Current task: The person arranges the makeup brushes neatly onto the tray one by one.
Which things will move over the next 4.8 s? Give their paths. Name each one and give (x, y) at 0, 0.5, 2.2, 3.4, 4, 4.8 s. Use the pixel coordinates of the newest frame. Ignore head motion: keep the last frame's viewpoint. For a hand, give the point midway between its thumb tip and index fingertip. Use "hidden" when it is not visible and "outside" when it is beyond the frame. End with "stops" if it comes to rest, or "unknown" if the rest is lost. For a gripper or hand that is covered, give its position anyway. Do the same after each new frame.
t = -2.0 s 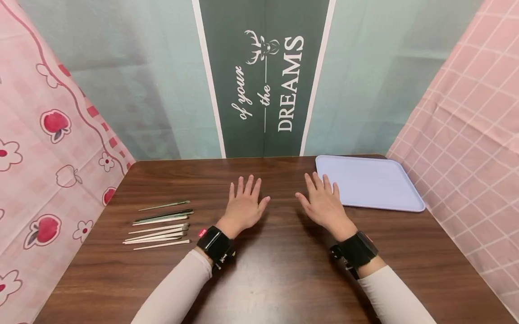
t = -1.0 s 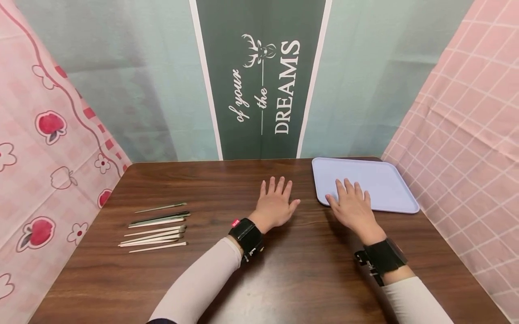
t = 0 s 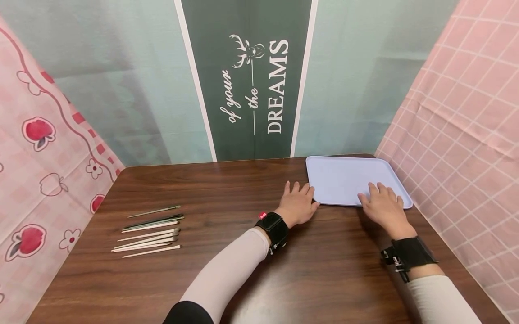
lavender plastic tray: (358, 181) (356, 181) (353, 184) (333, 192) (320, 198) (301, 205)
left hand: (323, 196) (329, 199) (321, 201) (300, 213) (284, 222) (265, 235)
right hand: (373, 189) (390, 194) (415, 210) (395, 221) (379, 227) (359, 236)

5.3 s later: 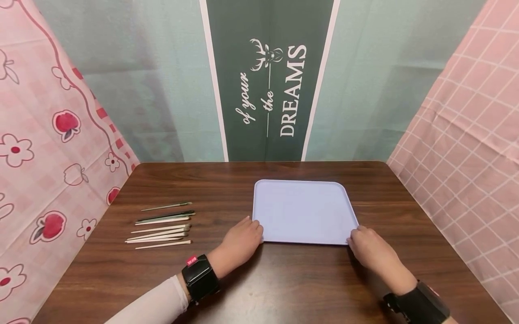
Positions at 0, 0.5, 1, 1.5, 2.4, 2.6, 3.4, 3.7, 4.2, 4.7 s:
lavender plastic tray: (303, 212) (292, 214) (281, 216) (273, 219) (268, 220) stops
left hand: (264, 240) (251, 244) (238, 249) (227, 253) (222, 255) (221, 255) (210, 234) (195, 220) (178, 210) (178, 208)
right hand: (359, 246) (348, 249) (336, 252) (328, 257) (329, 238) stops

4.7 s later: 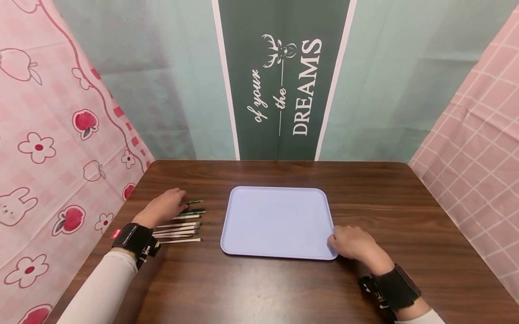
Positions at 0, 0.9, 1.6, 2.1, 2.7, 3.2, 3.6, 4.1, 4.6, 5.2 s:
thin green makeup brush: (187, 202) (188, 203) (189, 199) (198, 193) (224, 191) (246, 204) (277, 218) (300, 225) (313, 224) (319, 223)
left hand: (189, 206) (190, 206) (190, 201) (201, 194) (228, 192) (254, 202) (284, 212) (305, 221) (316, 217) (321, 216)

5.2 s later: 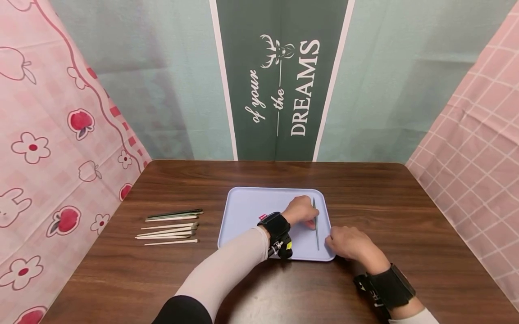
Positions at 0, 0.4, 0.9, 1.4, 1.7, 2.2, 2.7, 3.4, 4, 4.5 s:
left hand: (319, 217) (323, 218) (324, 219) (323, 220) (317, 216) (285, 206) (230, 198) (184, 210) (178, 213) (178, 213)

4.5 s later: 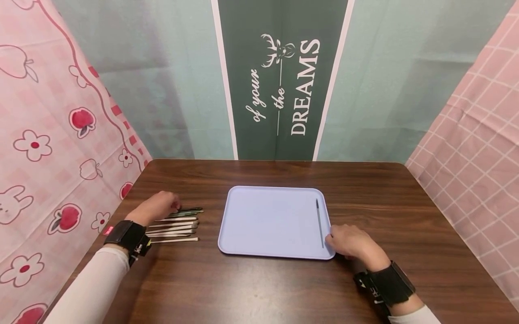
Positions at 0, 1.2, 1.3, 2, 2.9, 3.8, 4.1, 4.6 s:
black makeup brush: (178, 211) (214, 189) (221, 188) (233, 193) (258, 205) (286, 215) (293, 217) (304, 219)
left hand: (178, 212) (216, 192) (223, 192) (237, 197) (262, 205) (288, 219) (297, 220) (308, 221)

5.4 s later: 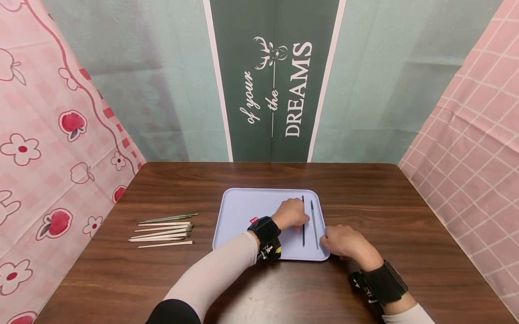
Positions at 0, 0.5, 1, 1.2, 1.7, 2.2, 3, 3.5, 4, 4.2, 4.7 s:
left hand: (308, 222) (309, 222) (309, 223) (309, 222) (309, 223) (306, 216) (275, 203) (251, 201) (232, 202) (223, 203) (202, 205)

